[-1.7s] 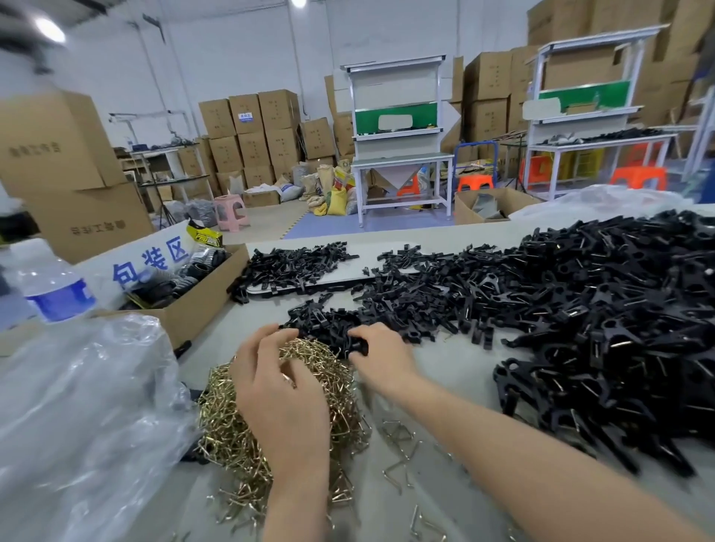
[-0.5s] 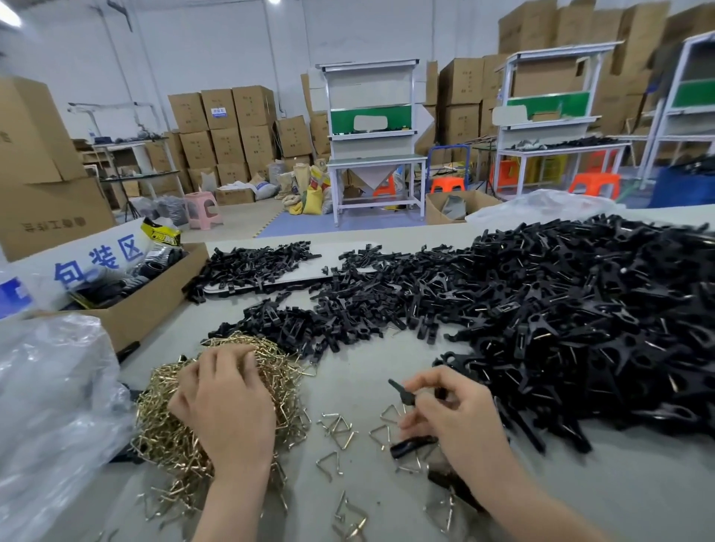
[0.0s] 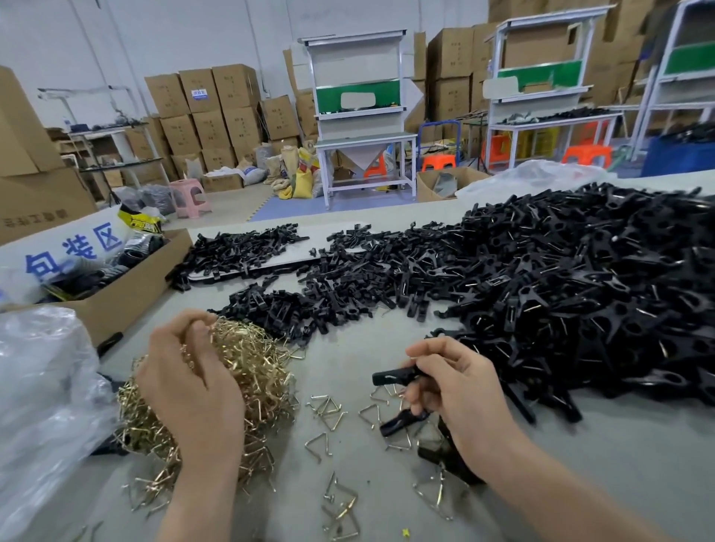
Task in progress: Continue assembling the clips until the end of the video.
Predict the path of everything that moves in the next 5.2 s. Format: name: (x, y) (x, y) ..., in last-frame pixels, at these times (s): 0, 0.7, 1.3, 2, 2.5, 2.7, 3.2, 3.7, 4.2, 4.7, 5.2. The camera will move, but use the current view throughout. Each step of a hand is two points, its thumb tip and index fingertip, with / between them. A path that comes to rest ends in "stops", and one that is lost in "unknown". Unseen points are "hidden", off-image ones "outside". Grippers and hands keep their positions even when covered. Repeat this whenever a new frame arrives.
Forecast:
black plastic clip half: (399, 377) (452, 377) (432, 374) (409, 371) (403, 381) (406, 386) (419, 375) (411, 387) (418, 383) (413, 380) (410, 383)
black plastic clip half: (404, 421) (404, 421) (394, 437) hidden hidden hidden hidden hidden hidden hidden hidden
brass wire spring: hidden hidden (370, 374) (361, 371) (369, 375) (375, 383) (383, 380) (379, 384) (387, 385) (369, 382) (363, 375)
left hand: (197, 320)/(206, 309) (370, 356)/(389, 338) (365, 366)/(378, 345) (357, 360)/(367, 345) (364, 357)/(367, 351) (368, 363)/(370, 354) (376, 372)/(379, 368) (373, 367)/(367, 357) (384, 385)/(379, 365) (362, 375)/(363, 354) (356, 366)/(360, 347)
right hand: (418, 363)/(408, 358) (428, 326)/(442, 360) (379, 423)/(390, 415) (414, 352)/(383, 349) (369, 388)/(379, 371) (378, 387)/(379, 383) (389, 370)/(389, 368) (373, 388)/(378, 375) (385, 380)/(388, 375) (379, 383)/(378, 384) (402, 364)/(384, 344)

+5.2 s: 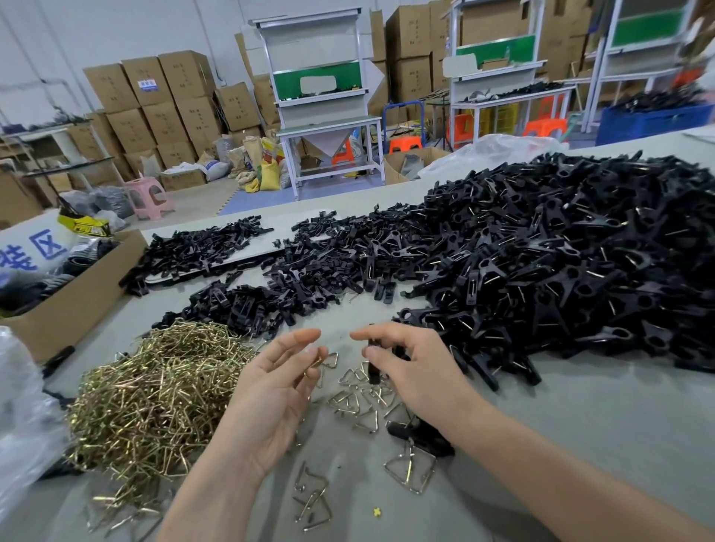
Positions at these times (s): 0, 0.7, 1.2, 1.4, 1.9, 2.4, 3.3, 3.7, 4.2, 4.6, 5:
black plastic clip half: (374, 364) (358, 356) (340, 350) (345, 351) (354, 348) (344, 341) (343, 343) (346, 346) (354, 352) (369, 377) (382, 375)
black plastic clip half: hidden hidden (382, 374) (372, 359) (394, 368) (382, 347) (363, 353) (365, 356) (371, 359) (385, 373) (399, 376)
left hand: (319, 353)/(323, 334) (355, 359)/(363, 369) (337, 345)/(345, 355) (345, 355)/(347, 352) (340, 348)/(345, 354) (342, 354)/(333, 348) (346, 358)/(338, 359) (350, 354)/(341, 355) (347, 349)/(358, 355) (367, 364)/(368, 331) (375, 367)/(388, 347)
right hand: (366, 346)/(346, 328) (351, 352)/(343, 350) (387, 365)/(372, 343) (375, 347)/(374, 334) (384, 326)/(393, 330) (370, 340)/(364, 333) (355, 352)/(354, 349) (360, 338)/(358, 351) (359, 341)/(356, 354) (359, 332)/(345, 363) (368, 318)/(383, 342)

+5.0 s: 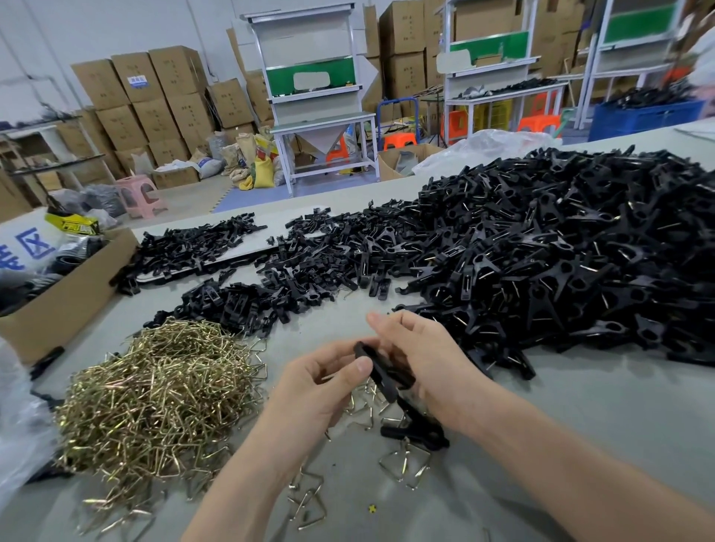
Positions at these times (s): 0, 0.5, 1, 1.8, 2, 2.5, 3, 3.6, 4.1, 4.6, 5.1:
black plastic clip half: (377, 372) (309, 325) (334, 333) (340, 328) (340, 331) (353, 340) (358, 341) (359, 341) (355, 348) (358, 353) (366, 359)
black plastic clip half: (393, 372) (320, 315) (344, 322) (335, 313) (340, 314) (357, 323) (365, 325) (357, 327) (350, 330) (362, 337) (364, 343)
brass wire spring: hidden (321, 359) (334, 369) (373, 329) (372, 325) (366, 332) (370, 331) (367, 329) (362, 331) hidden hidden
left hand: (369, 364)/(382, 344) (300, 325)/(305, 311) (328, 332)/(337, 321) (332, 342)/(328, 317) (334, 340)/(330, 316) (346, 346)/(350, 323) (347, 347)/(351, 324) (355, 356)/(354, 335) (360, 357)/(346, 342) (363, 365)/(368, 345) (370, 371)/(372, 339)
right hand: (361, 315)/(377, 338) (318, 381)/(331, 372) (331, 376)/(336, 380) (372, 330)/(360, 316) (370, 324)/(373, 304) (366, 328)/(373, 292) (368, 332)/(373, 300) (366, 313)/(353, 331) (365, 328)/(366, 335) (347, 366)/(356, 347) (349, 364)/(332, 359)

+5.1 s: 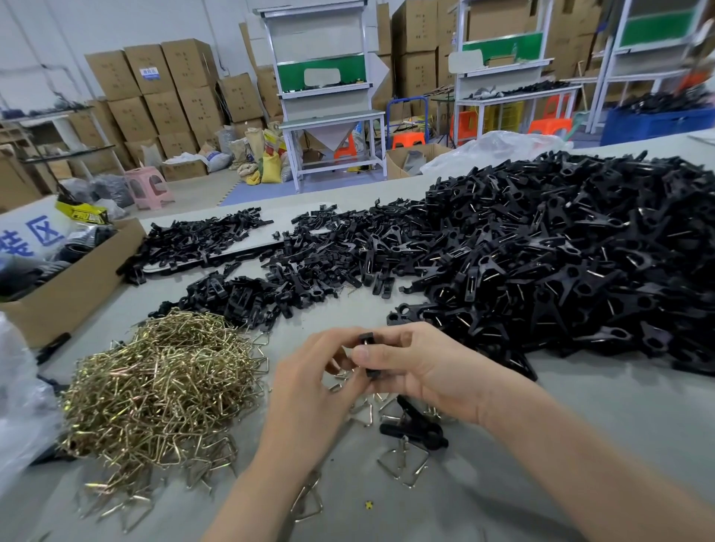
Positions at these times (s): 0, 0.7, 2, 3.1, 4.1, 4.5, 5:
black plastic clip half: hidden hidden hidden (255, 310) (334, 321) (303, 337) (304, 324)
black plastic clip half: hidden hidden hidden (299, 295) (340, 292) (350, 299) (330, 327)
left hand: (371, 368)/(375, 336) (369, 364)/(372, 331) (243, 355)/(268, 313) (253, 320)/(256, 298) (336, 338)/(332, 309) (298, 333)/(323, 320) (311, 332)/(307, 310)
right hand: (350, 360)/(334, 354) (342, 356)/(340, 352) (401, 324)/(403, 259) (295, 278)/(292, 281) (347, 268)/(339, 279) (343, 294)/(352, 280) (322, 309)/(309, 284)

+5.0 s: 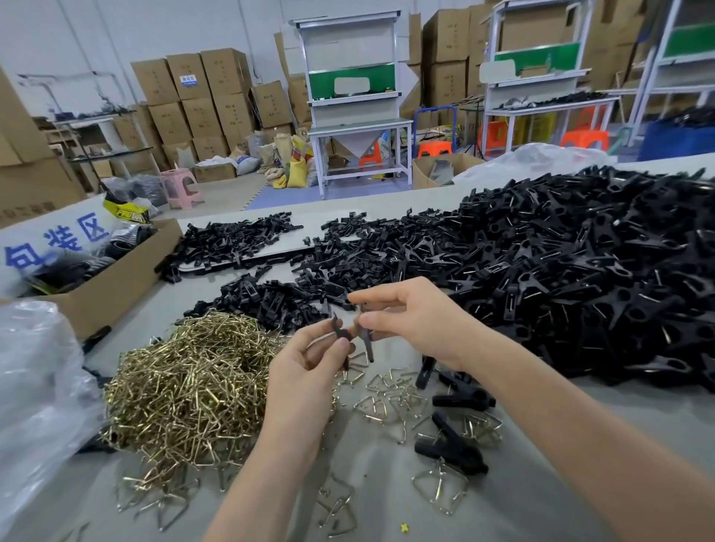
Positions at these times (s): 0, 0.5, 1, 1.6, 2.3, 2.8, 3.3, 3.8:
black plastic clip half: (340, 333) (354, 355) (349, 343) (345, 342) (344, 339) (338, 339) (339, 332) (342, 334)
black plastic clip half: (365, 338) (370, 340) (351, 323) (346, 324) (343, 321) (340, 319) (343, 302) (347, 315)
left hand: (346, 342)/(344, 319) (358, 347)/(360, 329) (352, 344)/(350, 326) (349, 341)/(347, 325) (345, 339)/(345, 321) (342, 337)/(340, 320) (343, 338)/(341, 311) (344, 336)/(343, 312)
right hand: (358, 320)/(345, 293) (350, 326)/(353, 320) (355, 327)/(354, 321) (349, 318)/(351, 320) (343, 315)/(343, 317) (348, 318)/(338, 315) (353, 316)/(355, 309) (353, 322)/(354, 316)

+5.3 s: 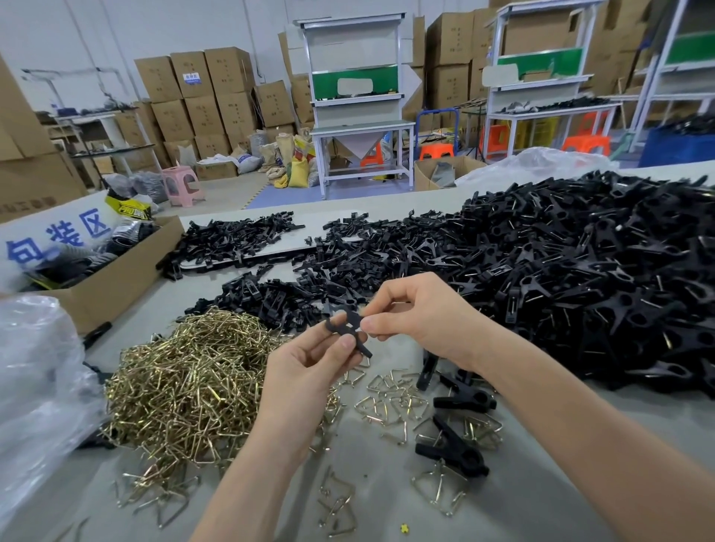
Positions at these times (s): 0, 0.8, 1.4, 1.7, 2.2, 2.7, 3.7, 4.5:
black plastic clip half: (349, 338) (342, 331) (342, 333) (344, 332) (348, 342) (356, 347) (330, 329) (370, 355)
black plastic clip half: (353, 320) (368, 325) (364, 328) (364, 329) (367, 338) (375, 343) (368, 306) (392, 348)
left hand: (351, 342)/(351, 317) (341, 331)/(350, 308) (344, 336)/(349, 316) (345, 339)/(352, 321) (353, 347)/(358, 331) (358, 350)/(365, 337) (334, 331)/(327, 304) (374, 356)/(374, 332)
right hand: (359, 327)/(363, 323) (360, 326)/(359, 320) (359, 329)/(357, 327) (358, 332)/(358, 331) (362, 343)/(360, 338) (370, 348)/(367, 346) (371, 308)/(357, 295) (388, 358)/(378, 338)

